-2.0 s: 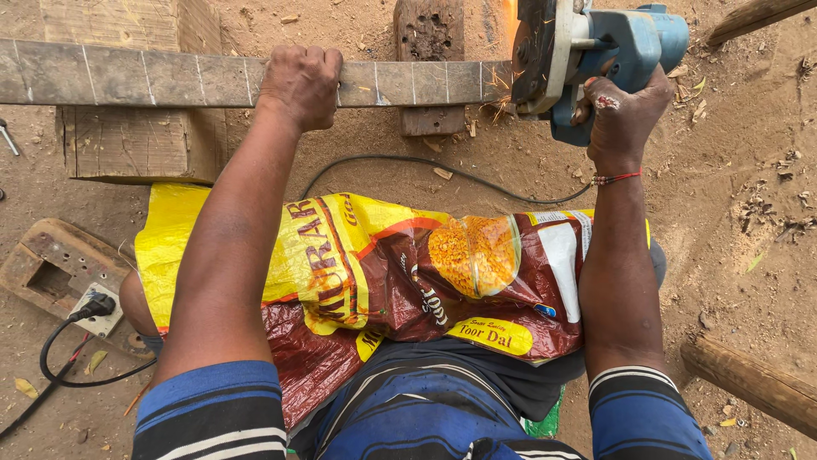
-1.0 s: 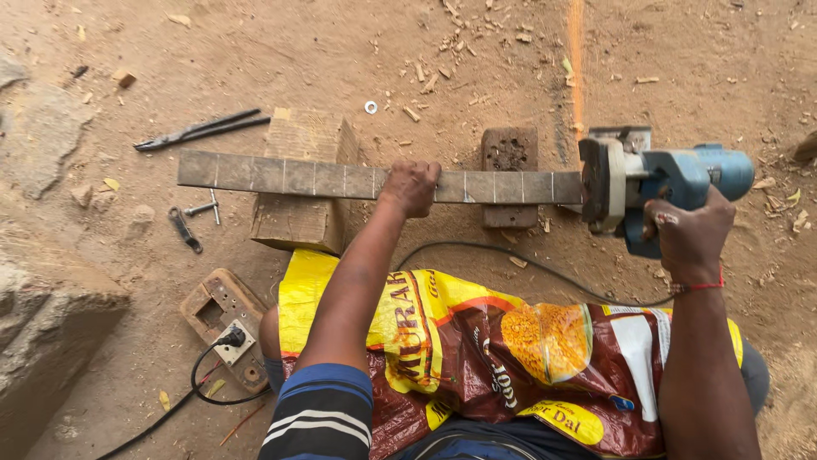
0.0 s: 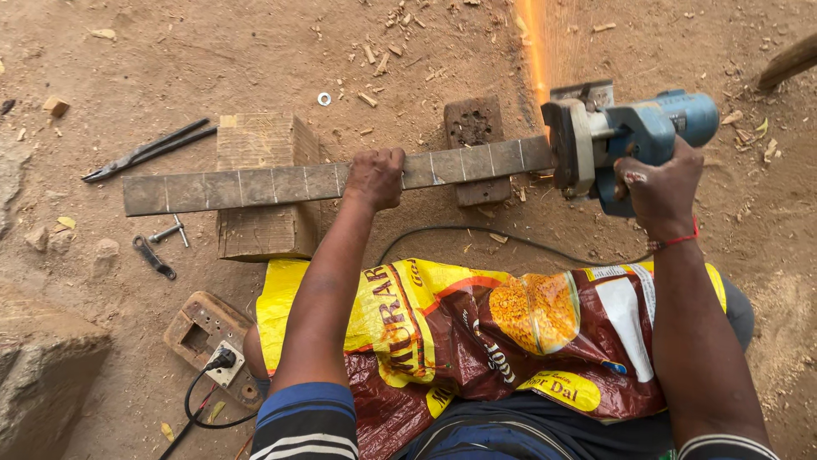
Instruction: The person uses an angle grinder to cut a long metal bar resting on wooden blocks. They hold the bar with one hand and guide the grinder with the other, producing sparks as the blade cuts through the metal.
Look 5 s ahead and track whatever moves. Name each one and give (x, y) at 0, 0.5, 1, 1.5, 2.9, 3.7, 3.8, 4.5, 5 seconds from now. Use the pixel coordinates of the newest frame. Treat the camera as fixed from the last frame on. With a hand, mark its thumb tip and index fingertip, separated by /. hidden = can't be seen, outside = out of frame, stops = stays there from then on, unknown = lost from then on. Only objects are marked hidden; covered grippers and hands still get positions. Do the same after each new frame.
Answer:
blue angle grinder: (622, 141) (619, 131) (617, 122) (608, 112) (620, 155) (598, 132) (596, 129) (621, 144) (621, 149)
long metal bar with chalk marks: (340, 180) (328, 181) (322, 182) stops
right hand: (621, 158)/(629, 154) (619, 146)/(626, 140) (623, 139)/(626, 131) (615, 119)/(621, 111) (629, 169)/(636, 165) (621, 125)/(641, 101) (618, 122)/(631, 112) (635, 157)/(638, 143) (629, 164)/(633, 156)

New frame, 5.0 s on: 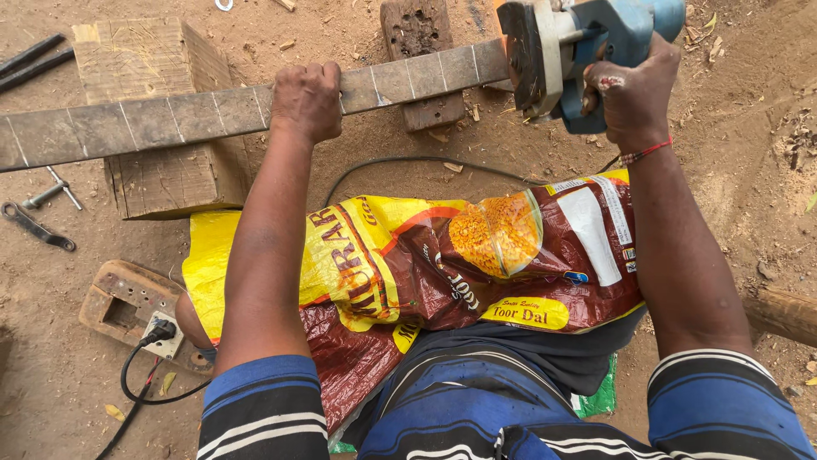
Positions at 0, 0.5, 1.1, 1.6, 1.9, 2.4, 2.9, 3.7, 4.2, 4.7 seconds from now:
blue angle grinder: (583, 49) (572, 41) (554, 38) (544, 31) (549, 33) (585, 58) (578, 54) (556, 50) (549, 46) hidden
right hand: (591, 66)/(597, 57) (591, 42)/(600, 36) (585, 27)/(584, 32) (572, 7)/(569, 20) (576, 15)/(579, 24) (597, 72)/(602, 64) (596, 65)/(601, 58) (590, 39)/(587, 49) (573, 15)/(576, 29) unknown

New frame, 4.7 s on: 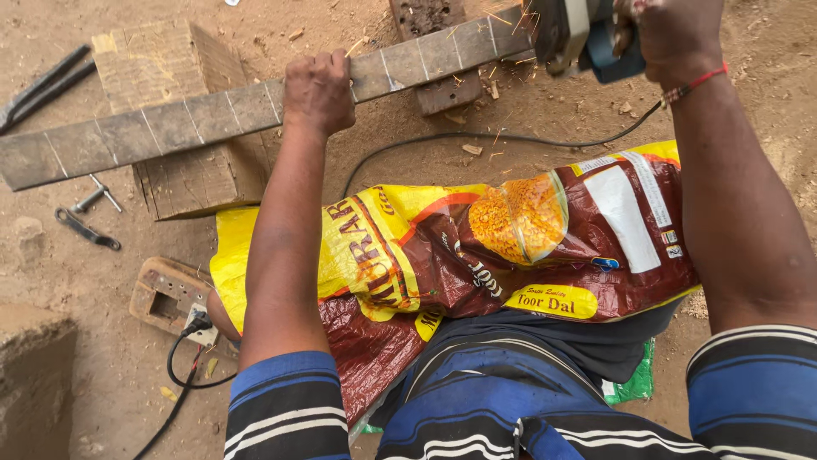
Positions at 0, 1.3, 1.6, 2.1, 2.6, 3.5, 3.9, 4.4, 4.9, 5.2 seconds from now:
blue angle grinder: hidden (587, 29) (586, 24) (578, 15) (571, 6) (600, 35) (593, 29) (585, 19) outside outside

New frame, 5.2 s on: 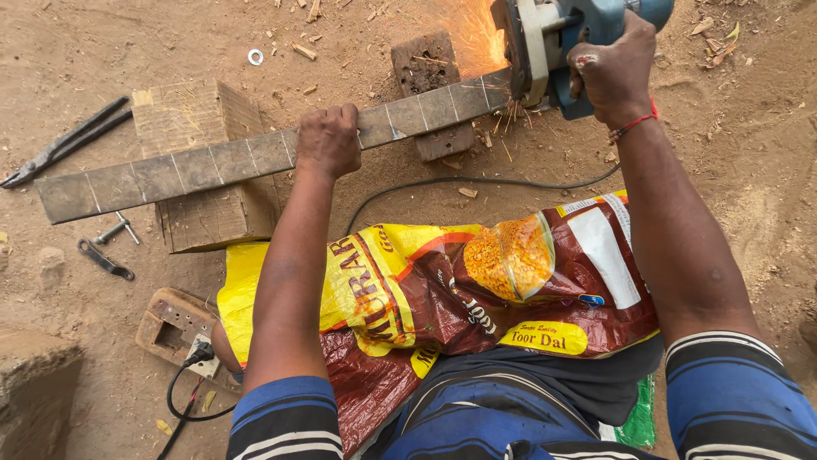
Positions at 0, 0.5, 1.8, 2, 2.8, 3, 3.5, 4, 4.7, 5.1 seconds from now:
blue angle grinder: (578, 38) (584, 60) (557, 64) (567, 72) (569, 82) (569, 83) (562, 78) stops
right hand: (577, 48)/(581, 40) (589, 67)/(599, 61) (577, 61)/(578, 73) (585, 63)/(592, 67) (593, 71)/(595, 77) (588, 78)/(594, 90) (587, 71)/(590, 83) (575, 70)/(580, 86) stops

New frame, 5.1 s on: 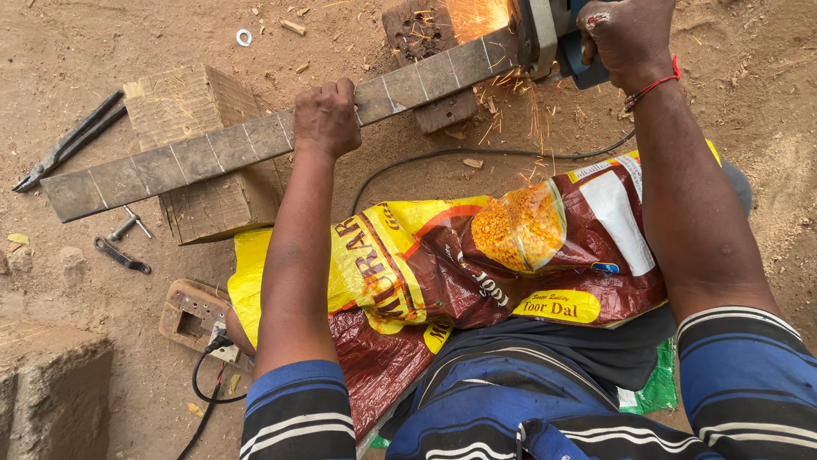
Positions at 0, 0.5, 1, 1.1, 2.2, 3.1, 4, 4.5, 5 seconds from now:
blue angle grinder: (566, 27) (567, 25) (569, 25) (570, 24) (570, 24) (580, 27) (643, 30) outside outside
long metal bar with chalk marks: (285, 130) (286, 129) (285, 129) (286, 130) (286, 131) (288, 130) (285, 132) (328, 127) (328, 164)
left hand: (341, 110)/(338, 99) (341, 109)/(338, 100) (345, 107)/(339, 100) (345, 106)/(340, 100) (341, 110)/(338, 100) (342, 107)/(339, 102) (345, 110)/(344, 93) (382, 135)/(375, 89) (402, 409)/(366, 419)
right hand: (588, 22)/(587, 37) (590, 22)/(593, 30) (588, 23)/(596, 30) (589, 23)/(597, 30) (592, 28)/outside (596, 33)/outside (674, 15)/(682, 16) unknown

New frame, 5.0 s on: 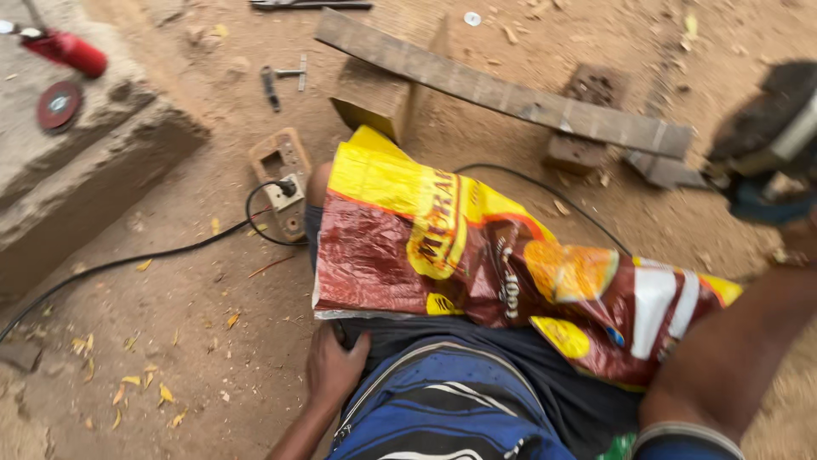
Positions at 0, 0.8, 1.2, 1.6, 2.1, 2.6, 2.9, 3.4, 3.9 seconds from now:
blue angle grinder: (770, 141) (786, 149) (784, 148) (786, 148) (775, 142) (771, 144) (768, 145) (766, 152) (789, 161)
long metal bar with chalk marks: (498, 98) (498, 98) (498, 98) (498, 98) (498, 98) (498, 98) (498, 98) (498, 98) (478, 85)
left hand: (373, 333)/(341, 318) (393, 301)/(360, 280) (393, 304)/(369, 285) (368, 307)/(354, 291) (367, 309)/(356, 296) (373, 306)/(358, 286) (378, 302)/(364, 281) (213, 182)/(218, 177) (487, 112)/(504, 77)
right hand: (814, 165)/outside (802, 170)/outside (802, 172)/outside (806, 173)/outside (808, 162)/(814, 162) (810, 157)/(814, 170) (812, 158)/(811, 167) outside/(812, 167) outside

